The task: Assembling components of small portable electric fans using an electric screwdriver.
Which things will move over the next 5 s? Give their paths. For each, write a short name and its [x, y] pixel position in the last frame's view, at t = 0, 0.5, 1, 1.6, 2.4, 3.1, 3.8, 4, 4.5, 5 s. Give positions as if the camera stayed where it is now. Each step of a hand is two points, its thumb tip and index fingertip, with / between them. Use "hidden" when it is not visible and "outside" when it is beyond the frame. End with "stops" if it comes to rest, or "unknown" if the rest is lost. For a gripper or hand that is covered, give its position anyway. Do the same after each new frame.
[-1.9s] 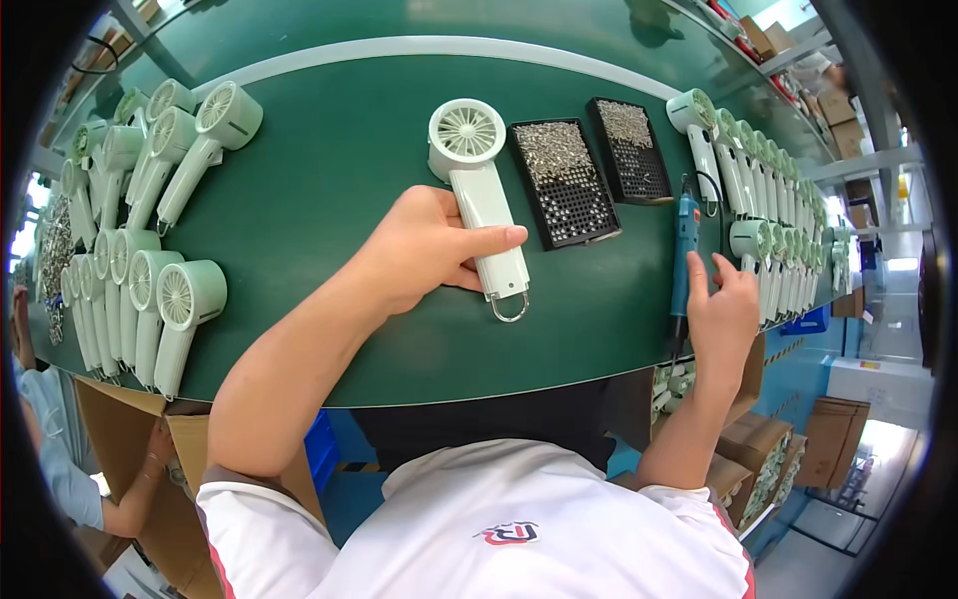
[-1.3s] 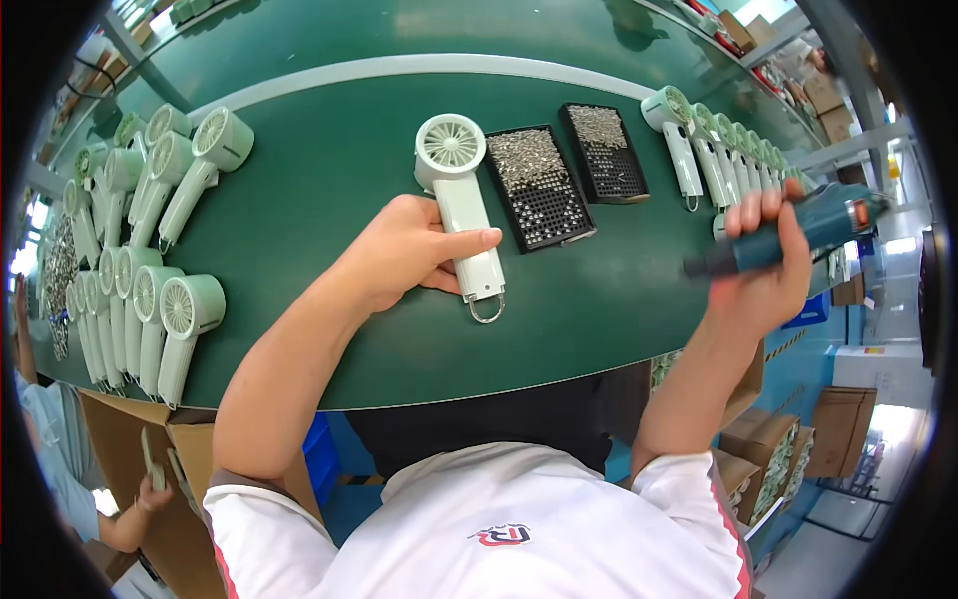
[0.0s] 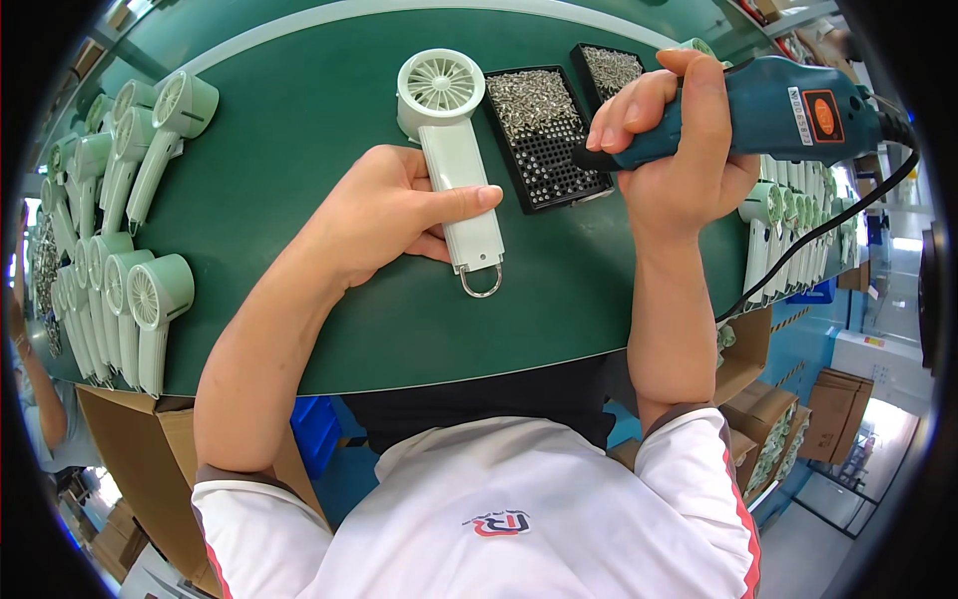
pale green handheld fan: [454, 162] [453, 161] [455, 158] [458, 160] [456, 163] [464, 153] [427, 143] [457, 157] [442, 152] [462, 144]
teal corded electric screwdriver: [730, 118] [730, 115] [717, 100] [711, 100] [741, 221] [695, 214] [640, 234] [769, 202] [690, 192] [702, 191]
left hand: [500, 194]/[473, 197] [501, 196]/[474, 196] [501, 193]/[474, 196] [494, 191]/[480, 194] [490, 192]/[479, 192] [493, 186]/[486, 187] [452, 178]/[448, 178] [489, 190]/[480, 192] [476, 188]/[470, 183] [505, 175]/[486, 166]
right hand: [711, 79]/[660, 48] [720, 76]/[672, 50] [681, 56]/[645, 48] [678, 55]/[642, 41] [809, 194]/[680, 85] [670, 186]/[591, 167] [464, 262]/[461, 191] [747, 169]/[724, 161] [673, 215]/[709, 202] [690, 227]/[705, 209]

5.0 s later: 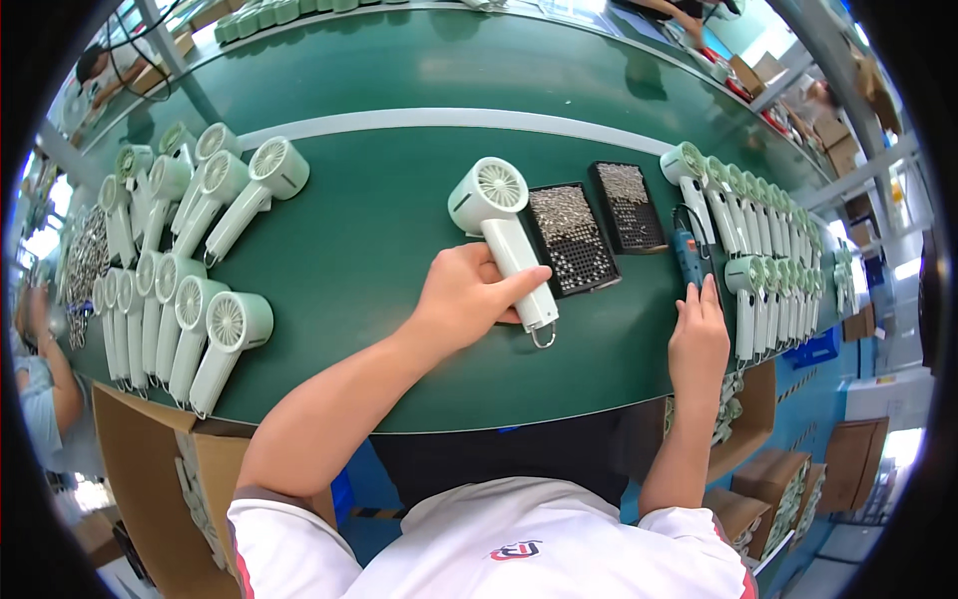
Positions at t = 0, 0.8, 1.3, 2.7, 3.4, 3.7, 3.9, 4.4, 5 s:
pale green handheld fan: [509, 244] [531, 279] [540, 343] [549, 346] [533, 345] [533, 342] [531, 343] [542, 344] [546, 345]
teal corded electric screwdriver: [692, 273] [682, 285] [682, 285] [682, 285] [692, 274] [696, 272] [691, 274] [748, 278] [702, 190]
left hand: [542, 269]/[525, 262] [501, 276]/[473, 296] [505, 335]/[534, 248] [522, 323]/[551, 217] [505, 335]/[539, 263] [510, 331]/[536, 269] [505, 336]/[533, 269] [515, 330]/[544, 272] [520, 333]/[547, 271]
right hand: [684, 303]/[695, 287] [568, 341]/[546, 344] [583, 398]/[551, 410] [548, 309]/[541, 256] [696, 284]/[719, 279] [688, 287]/[706, 277] [681, 288]/[699, 280] [744, 242]/[725, 241] [696, 156]/[671, 147]

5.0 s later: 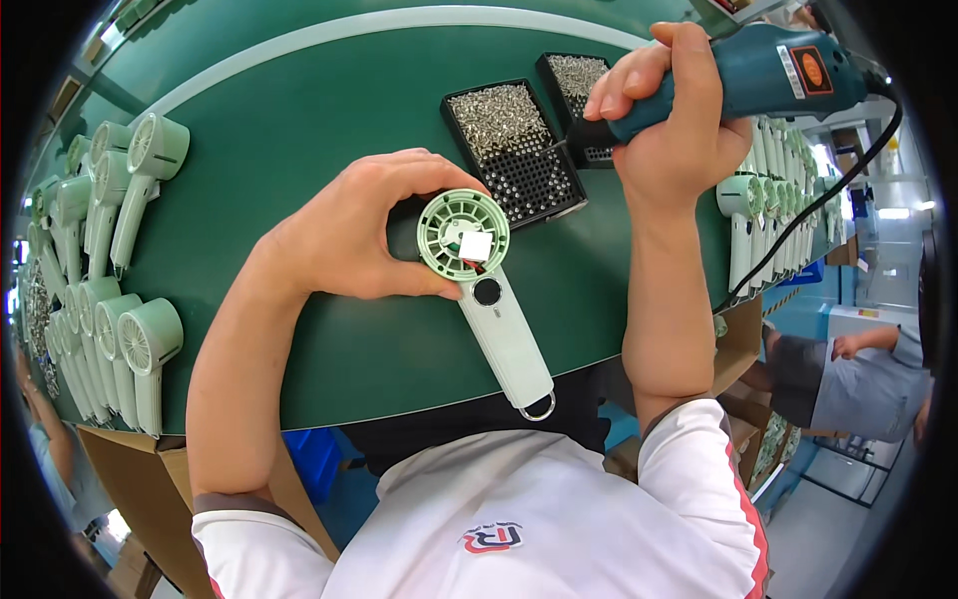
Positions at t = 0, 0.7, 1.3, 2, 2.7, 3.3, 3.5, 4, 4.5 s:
teal corded electric screwdriver: [708, 87] [688, 80] [674, 67] [741, 170] [681, 159] [659, 189] [644, 211] [588, 129] [590, 138]
right hand: [696, 37]/[655, 24] [663, 22]/[633, 29] [637, 18]/[609, 22] [850, 120]/outside [754, 105]/[543, 23] [724, 131]/[496, 51] [703, 167]/[454, 85] [536, 62]/[424, 63] [447, 166]/[427, 145]

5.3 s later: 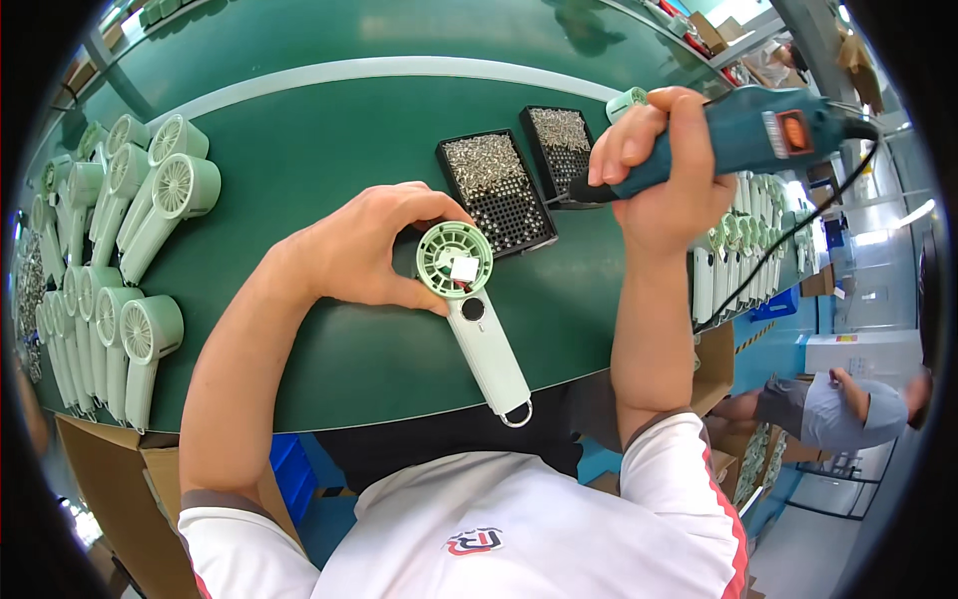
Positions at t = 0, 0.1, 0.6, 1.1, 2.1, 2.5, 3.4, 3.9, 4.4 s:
teal corded electric screwdriver: [704, 147] [682, 155] [670, 150] [657, 138] [690, 173] [691, 182] [681, 191] [686, 197] [681, 199]
left hand: [443, 307]/[467, 230] [441, 307]/[465, 231] [435, 310]/[466, 233] [435, 310]/[463, 231] [439, 305]/[465, 229] [438, 308]/[469, 230] [463, 277]/[487, 223] [468, 254]/[475, 244] [463, 253]/[476, 244]
right hand: [693, 107]/[650, 90] [672, 115]/[637, 97] [657, 114]/[627, 104] [622, 110]/[599, 106] [717, 128]/[659, 89] [762, 142]/[704, 94] [760, 150]/[704, 91] [754, 155]/[697, 96] [753, 168]/[687, 106]

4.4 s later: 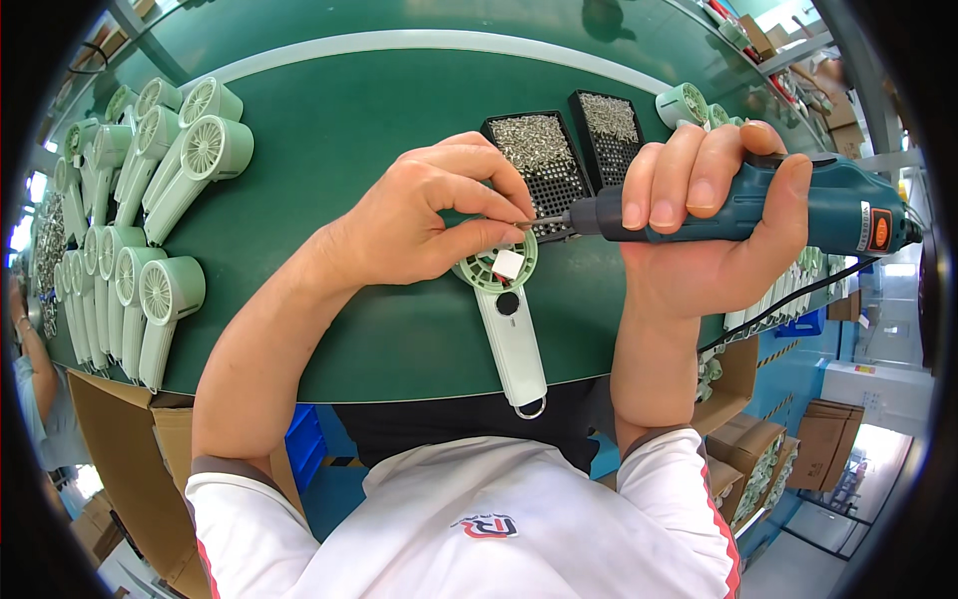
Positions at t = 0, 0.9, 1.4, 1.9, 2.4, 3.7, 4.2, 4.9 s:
teal corded electric screwdriver: [738, 205] [748, 195] [715, 164] [696, 179] [699, 187] [684, 132] [655, 113] [650, 104]
left hand: [507, 234]/[521, 226] [470, 288]/[517, 208] [474, 281]/[516, 207] [473, 284]/[513, 210] stops
right hand: [809, 184]/[754, 111] [771, 137]/[680, 69] [702, 103]/[625, 70] [587, 153]/[582, 142] [581, 166]/[572, 155] [641, 92]/[611, 80] [589, 83]/[571, 99] [592, 65]/[575, 80]

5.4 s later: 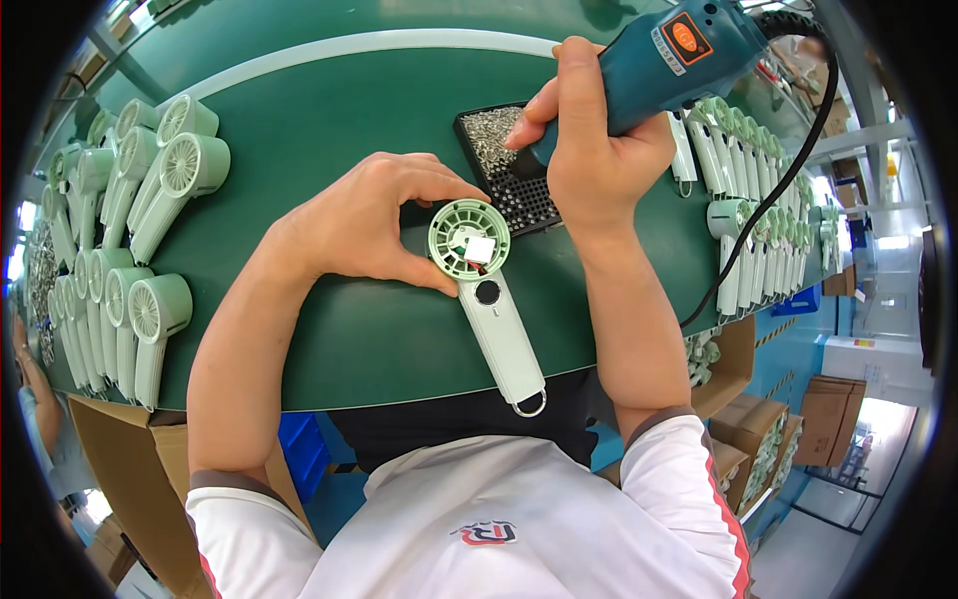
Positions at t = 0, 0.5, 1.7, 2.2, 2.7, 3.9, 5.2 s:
pale green handheld fan: [488, 301] [491, 301] [489, 300] [481, 299] [503, 291] [492, 246] [711, 285]
teal corded electric screwdriver: [629, 87] [707, 120] [533, 88] [481, 78] [727, 241] [664, 261] [664, 261]
left hand: [450, 285]/[483, 203] [452, 284]/[486, 205] [447, 291]/[470, 207] [438, 290]/[464, 188] [465, 278]/[488, 197] [430, 201]/[434, 169] [625, 331]/[649, 318]
right hand: [569, 48]/[552, 56] [736, 54]/[651, 22] [418, 97]/[441, 76] [390, 102]/[424, 63] [721, 211]/[710, 193] [648, 281]/[685, 254] [692, 311]/[729, 298]

